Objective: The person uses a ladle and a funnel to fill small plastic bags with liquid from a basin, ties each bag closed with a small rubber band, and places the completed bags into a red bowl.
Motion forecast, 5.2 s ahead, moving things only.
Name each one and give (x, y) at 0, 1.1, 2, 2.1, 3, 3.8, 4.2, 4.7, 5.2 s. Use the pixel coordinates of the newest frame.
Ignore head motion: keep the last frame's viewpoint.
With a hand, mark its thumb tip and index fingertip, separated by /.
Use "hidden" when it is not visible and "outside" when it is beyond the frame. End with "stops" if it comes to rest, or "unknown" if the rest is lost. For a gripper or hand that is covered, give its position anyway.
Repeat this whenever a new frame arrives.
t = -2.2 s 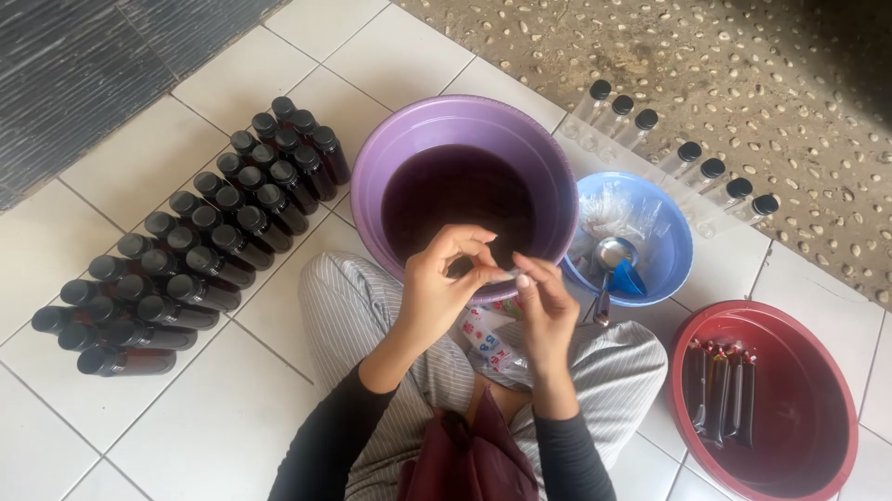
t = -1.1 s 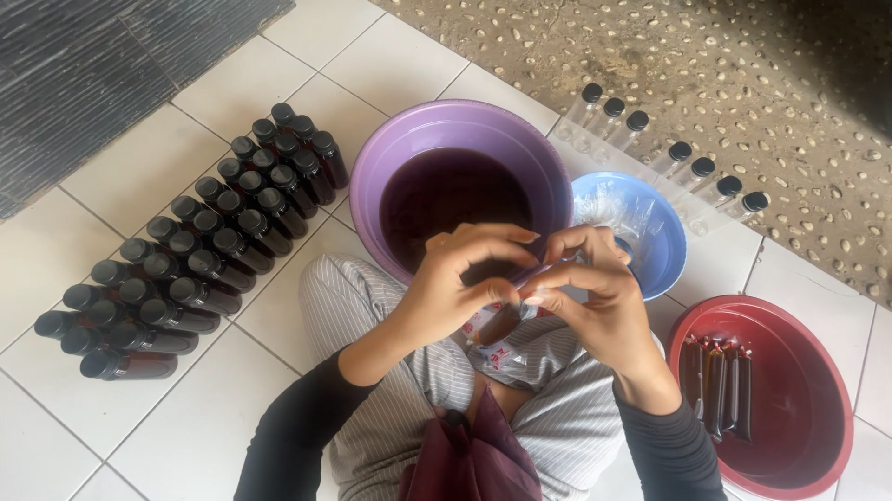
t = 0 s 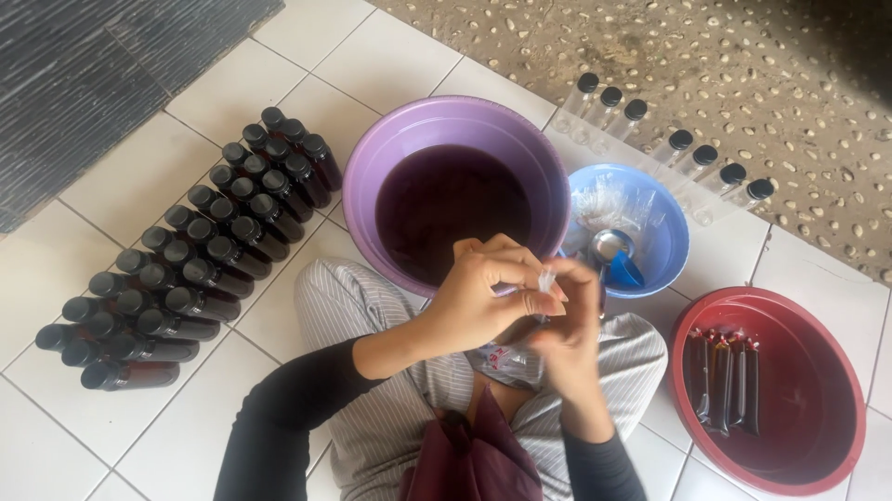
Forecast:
filled plastic bag of dark liquid: (524, 320) (504, 314) (517, 353) (519, 353) (510, 348) (498, 333) (494, 327) (510, 306) (514, 315)
left hand: (569, 311)/(538, 314) (528, 288)/(521, 300) (536, 317)/(528, 336) (530, 317)/(533, 332) (526, 298)/(520, 314) (508, 266)/(516, 294) (521, 266)/(524, 275) (538, 273)/(541, 285) (515, 267)/(525, 286)
right hand: (544, 337)/(562, 256) (504, 333)/(493, 294) (529, 333)/(523, 394) (536, 358)/(532, 393) (501, 357)/(508, 387) (506, 319)/(515, 379) (478, 340)/(474, 373) (528, 310)/(534, 303) (530, 298)/(535, 298)

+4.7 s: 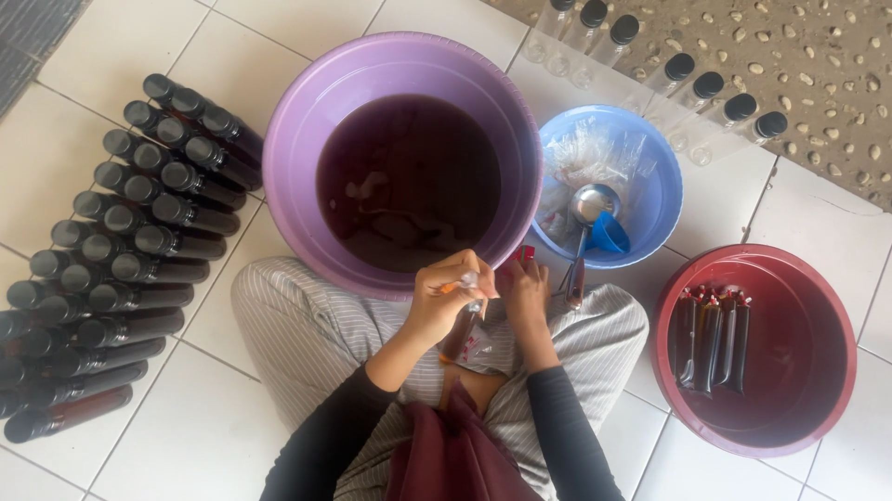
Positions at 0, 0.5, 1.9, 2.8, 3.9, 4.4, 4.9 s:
filled plastic bag of dark liquid: (461, 330) (473, 325) (453, 336) (512, 441) (465, 457) (461, 422) (445, 437)
small red rubber band: hidden hidden (506, 318) (497, 385) hidden (458, 386) (468, 350)
left hand: (492, 289)/(498, 298) (472, 267)/(486, 286) (452, 280)/(458, 278) (498, 367)/(506, 380) (484, 368)/(483, 379) (470, 362)/(476, 365) (455, 364)/(436, 388)
right hand: (504, 278)/(510, 270) (504, 268)/(510, 267) (566, 302)/(560, 331) (484, 448)/(488, 474) (477, 386)/(462, 400) (499, 402)/(476, 422) (478, 338)/(471, 343)

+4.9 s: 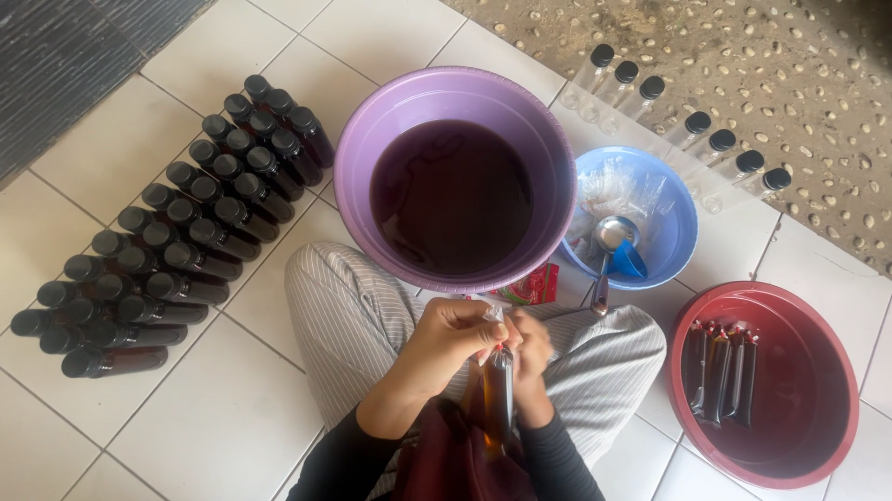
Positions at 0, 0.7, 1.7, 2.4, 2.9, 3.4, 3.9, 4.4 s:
filled plastic bag of dark liquid: (498, 392) (510, 349) (486, 312) (489, 344) (491, 320) (492, 333) (496, 333) (503, 359)
small red rubber band: (500, 347) hidden (501, 316) (499, 312) (498, 309) (500, 329) (501, 338) (503, 349)
left hand: (511, 330)/(492, 349) (528, 322)/(528, 317) (471, 278)/(480, 286) (517, 320)/(510, 319) (497, 298)/(496, 299) (493, 339)/(512, 313) (496, 334)/(506, 327) (503, 352)/(497, 346)
right hand: (512, 334)/(502, 342) (506, 350)/(496, 336) (549, 343)/(525, 355) (500, 330)/(479, 325) (492, 316)/(490, 314) (497, 336)/(510, 331) (503, 339)/(514, 333) (508, 356)/(504, 352)

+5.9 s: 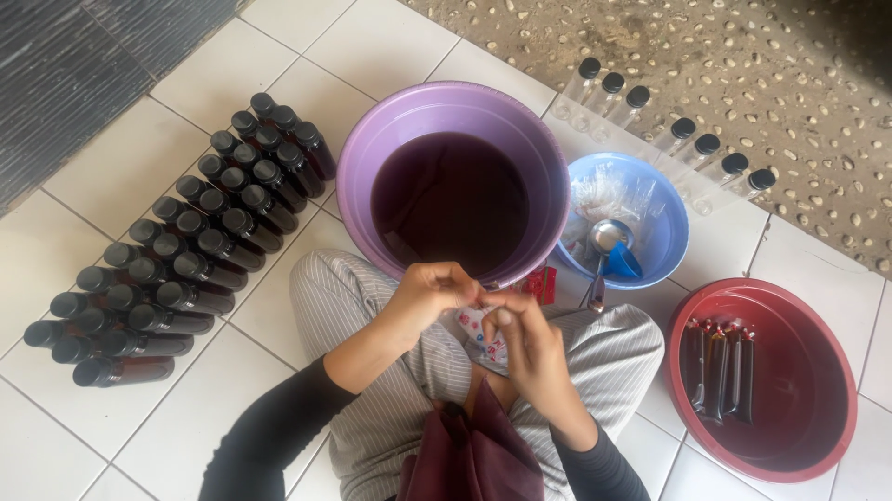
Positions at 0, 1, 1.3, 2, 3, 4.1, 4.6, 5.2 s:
filled plastic bag of dark liquid: (489, 313) (498, 308) (494, 305) (494, 297) (500, 374) (491, 323) (498, 327) (507, 306)
small red rubber band: (482, 295) (505, 293) (494, 293) (491, 283) (507, 340) (489, 312) (491, 299) (492, 288)
left hand: (484, 292)/(478, 297) (484, 297)/(486, 292) (484, 296)/(465, 270) (484, 287)/(482, 274) (509, 324)/(504, 332) (476, 312)/(461, 298) (489, 312)/(469, 300) (477, 289)/(452, 264)
right hand: (505, 313)/(486, 295) (496, 295)/(515, 281) (490, 298)/(522, 284) (518, 292)/(516, 276) (543, 324)/(547, 337) (509, 313)/(536, 253) (516, 317)/(483, 285) (540, 276)/(520, 282)

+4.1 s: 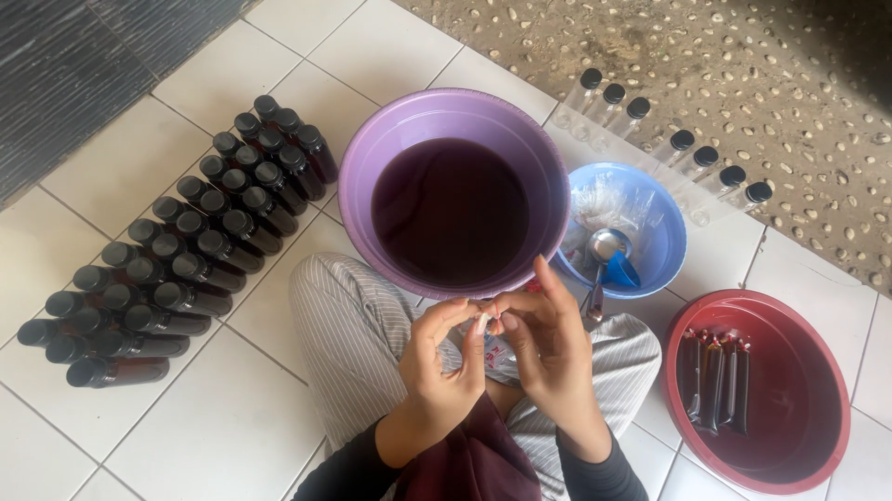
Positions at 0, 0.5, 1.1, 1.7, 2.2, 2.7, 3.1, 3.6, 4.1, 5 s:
filled plastic bag of dark liquid: (492, 330) (499, 334) (507, 313) (597, 326) (710, 373) (697, 390) (696, 382) (704, 374) stops
small red rubber band: (491, 319) (491, 306) (492, 295) (557, 292) (685, 329) (694, 349) hidden hidden hidden hidden
printed pack of plastic bags: (496, 358) (496, 358) (496, 358) (496, 358) (496, 358) (496, 358) (496, 358) (496, 358) (488, 343) (479, 334)
left hand: (477, 318)/(462, 304) (490, 319)/(470, 306) (478, 296)/(454, 270) (551, 285)/(546, 273) (680, 352)/(682, 330) (680, 379)/(693, 353) (684, 384)/(698, 359) (630, 361)/(643, 343) (474, 342)/(491, 324) (492, 376)/(511, 352)
right hand: (510, 320)/(539, 261) (516, 324)/(485, 292) (540, 284)/(519, 290) (612, 362)/(614, 335) (720, 420)/(719, 407) (688, 427)/(713, 427) (687, 409)/(714, 414) (614, 354)/(619, 345) (517, 370)/(515, 367) (500, 374)/(501, 369)

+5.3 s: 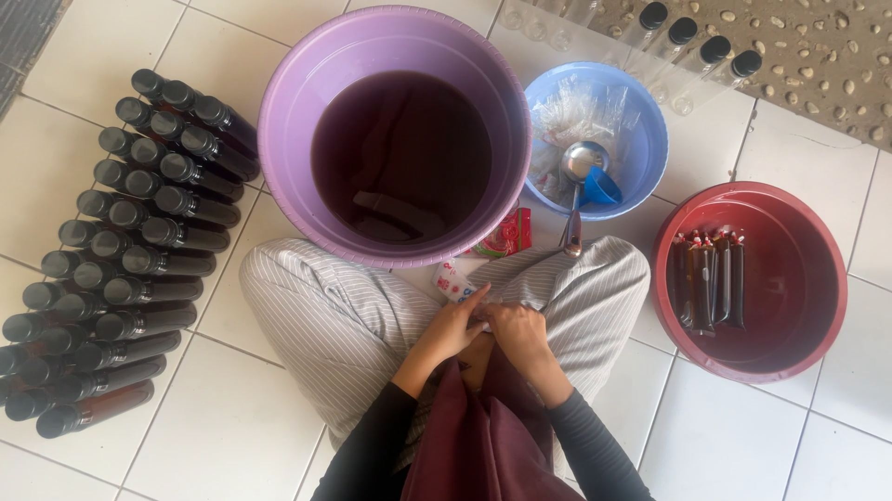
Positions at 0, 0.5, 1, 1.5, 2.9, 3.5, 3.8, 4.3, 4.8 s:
printed pack of plastic bags: (463, 289) (462, 290) (462, 291) (463, 289) (461, 293) (463, 307) (460, 310) (456, 331) (456, 331)
empty clear plastic bag: hidden hidden hidden hidden hidden (509, 297) (535, 281) (485, 291) (433, 301)
left hand: (483, 329)/(490, 288) (482, 330)/(489, 282) (490, 334)/(493, 295) (477, 328)/(487, 287) (502, 324)/(503, 299) (497, 308)/(497, 304) (493, 306)/(494, 302) (468, 296)/(525, 297) (397, 234)/(421, 231)
right hand: (492, 321)/(489, 314) (496, 322)/(495, 327) (492, 324)/(498, 314) (491, 325)/(489, 315) (498, 316)/(503, 315) (520, 277)/(532, 285) (589, 244)/(605, 259) (517, 301)/(514, 303) (459, 361)/(470, 364)

